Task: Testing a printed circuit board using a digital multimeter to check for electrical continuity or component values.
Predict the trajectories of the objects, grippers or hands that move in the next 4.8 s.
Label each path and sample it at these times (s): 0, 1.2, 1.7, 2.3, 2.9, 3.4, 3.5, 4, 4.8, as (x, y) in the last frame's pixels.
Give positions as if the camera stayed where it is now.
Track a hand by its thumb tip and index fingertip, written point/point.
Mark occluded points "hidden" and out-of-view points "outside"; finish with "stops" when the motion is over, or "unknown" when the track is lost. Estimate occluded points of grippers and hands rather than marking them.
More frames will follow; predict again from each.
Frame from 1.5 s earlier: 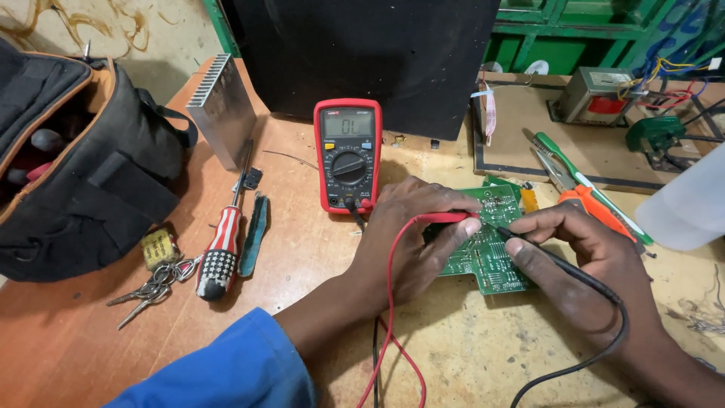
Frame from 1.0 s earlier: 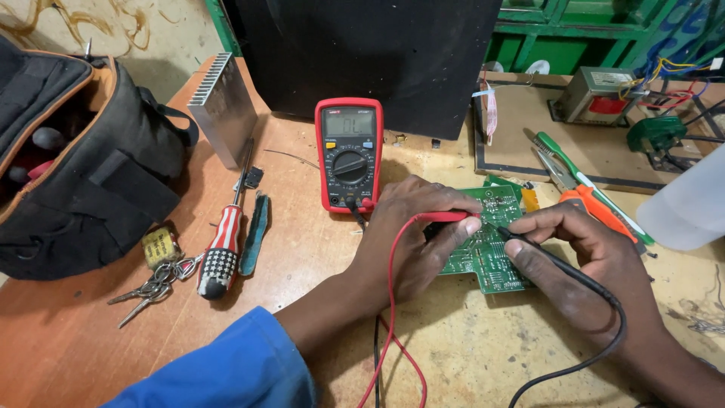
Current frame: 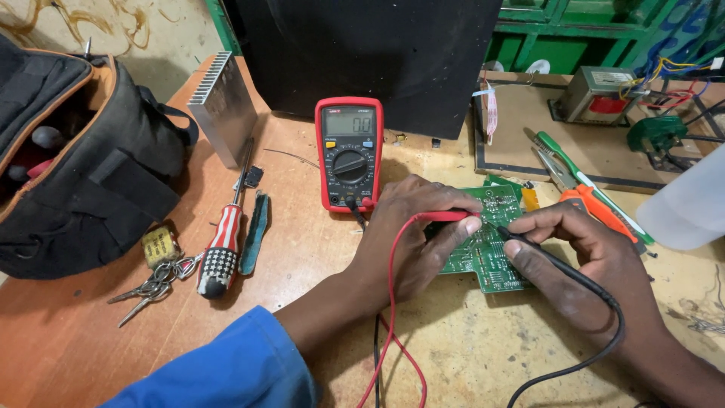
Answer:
red multimeter probe: (446, 216) (428, 205) stops
left hand: (480, 223)/(482, 215) (463, 207)/(461, 212) (463, 208)/(458, 215) (464, 207)/(460, 215) (463, 209)/(459, 216) (463, 208)/(459, 217) (462, 207)/(458, 217) (463, 207)/(460, 215) (465, 213)/(461, 220)
right hand: (510, 242)/(509, 230) (502, 249)/(492, 222) (502, 252)/(491, 225) (501, 253)/(490, 226) (500, 253)/(489, 229) (500, 253)/(489, 228) (501, 253)/(490, 227) (500, 253)/(490, 225) (504, 247)/(489, 216)

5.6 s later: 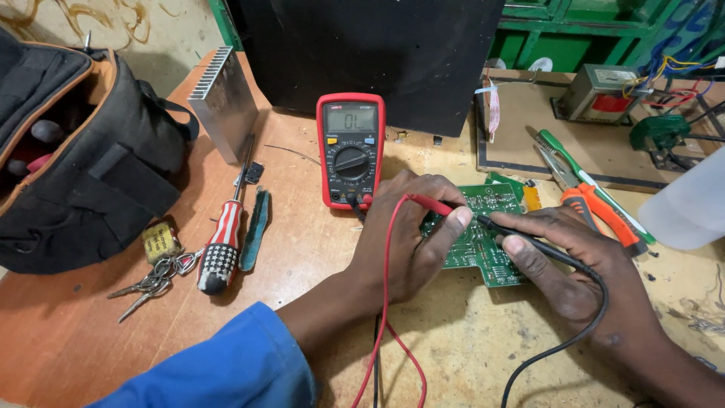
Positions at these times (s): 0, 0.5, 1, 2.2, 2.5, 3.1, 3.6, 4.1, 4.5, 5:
right hand: (506, 246)/(491, 215) (506, 247)/(492, 215) (505, 247)/(490, 215) (503, 248)/(495, 224) (497, 253)/(493, 231) (498, 259)/(490, 232) (498, 260)/(489, 231) (505, 249)/(495, 217) (504, 249)/(491, 216) (504, 246)/(489, 215)

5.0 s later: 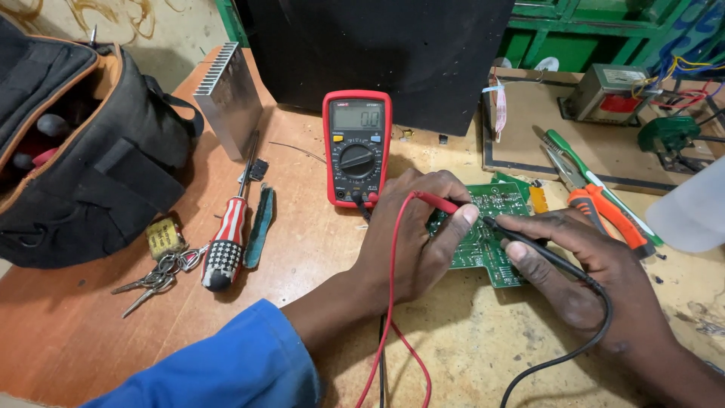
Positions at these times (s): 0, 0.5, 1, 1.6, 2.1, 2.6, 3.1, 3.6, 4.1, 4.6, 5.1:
right hand: (510, 247)/(495, 216) (509, 249)/(493, 218) (509, 254)/(496, 221) (509, 253)/(495, 220) (508, 255)/(492, 221) (507, 255)/(493, 220) (506, 256)/(493, 222) (505, 256)/(493, 223) (506, 256)/(492, 222) (505, 254)/(492, 222) (531, 240)/(507, 198)

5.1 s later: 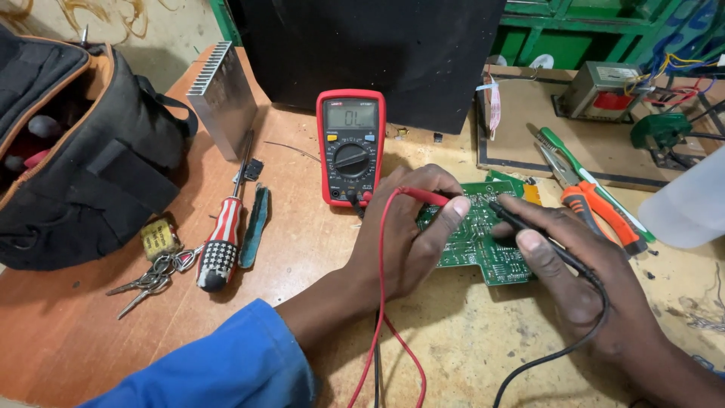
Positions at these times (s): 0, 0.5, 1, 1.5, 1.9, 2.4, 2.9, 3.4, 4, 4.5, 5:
red multimeter probe: (427, 196) (429, 200) (430, 201) (411, 183) stops
black multimeter probe: (524, 229) (519, 240) (517, 241) (520, 240) (513, 241) (509, 242) (508, 242) (508, 243) stops
left hand: (464, 198)/(460, 207) (464, 201)/(459, 209) (467, 204)/(459, 213) (449, 184)/(442, 200) (446, 188)/(431, 208) (447, 191)/(430, 206) (448, 192)/(431, 207) (448, 193)/(433, 203) (445, 192)/(431, 199) (445, 191)/(432, 195) (445, 190)/(429, 202)
right hand: (523, 238)/(500, 196) (507, 245)/(490, 215) (505, 247)/(491, 219) (506, 243)/(499, 220) (502, 252)/(490, 224) (501, 252)/(490, 226) (503, 252)/(489, 228) (502, 250)/(488, 228) (500, 256)/(487, 229) stops

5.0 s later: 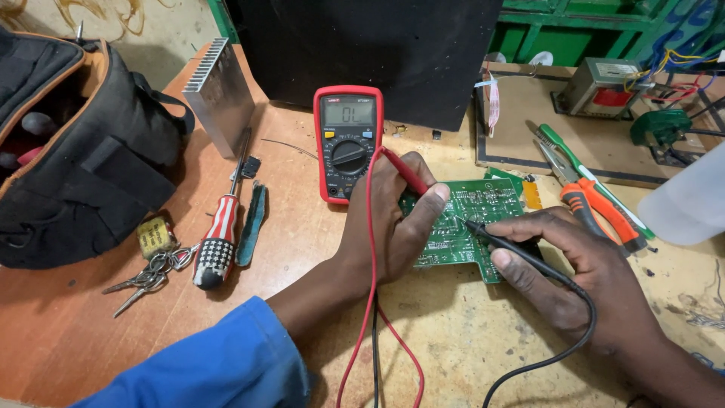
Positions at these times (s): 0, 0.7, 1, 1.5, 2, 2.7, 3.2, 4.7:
red multimeter probe: (409, 175) (411, 176) (410, 175) (417, 180) (395, 159) (405, 167) (407, 168) (416, 177)
black multimeter probe: (505, 245) (505, 247) (505, 247) (508, 243) (496, 247) (494, 248) (494, 248) (516, 256)
left hand: (444, 186)/(428, 200) (444, 187)/(428, 202) (443, 187)/(428, 199) (455, 188)/(438, 204) (437, 174)/(424, 192) (439, 190)/(423, 204) (441, 194)/(419, 206) (458, 200)/(436, 216)
right hand: (495, 255)/(487, 227) (493, 259)/(484, 230) (494, 258)/(484, 230) (496, 250)/(487, 227) (498, 260)/(481, 229) (495, 258)/(477, 231) (496, 258)/(477, 230) (499, 258)/(503, 247)

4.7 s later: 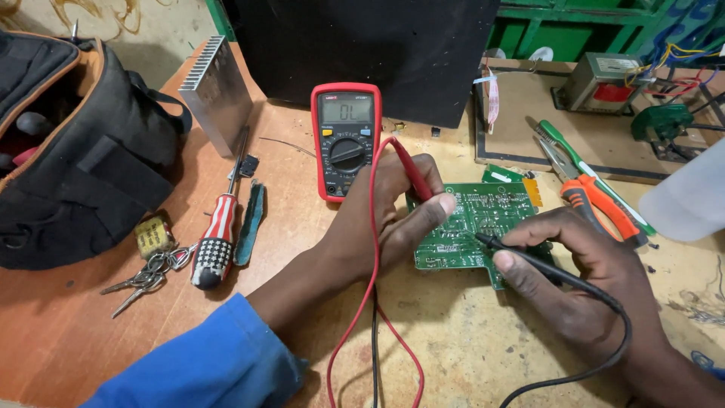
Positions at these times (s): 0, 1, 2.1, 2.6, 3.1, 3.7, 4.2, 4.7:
black multimeter probe: (517, 254) (511, 260) (504, 259) stops
right hand: (499, 255)/(504, 244) (494, 262)/(491, 248) (492, 263)/(484, 246) stops

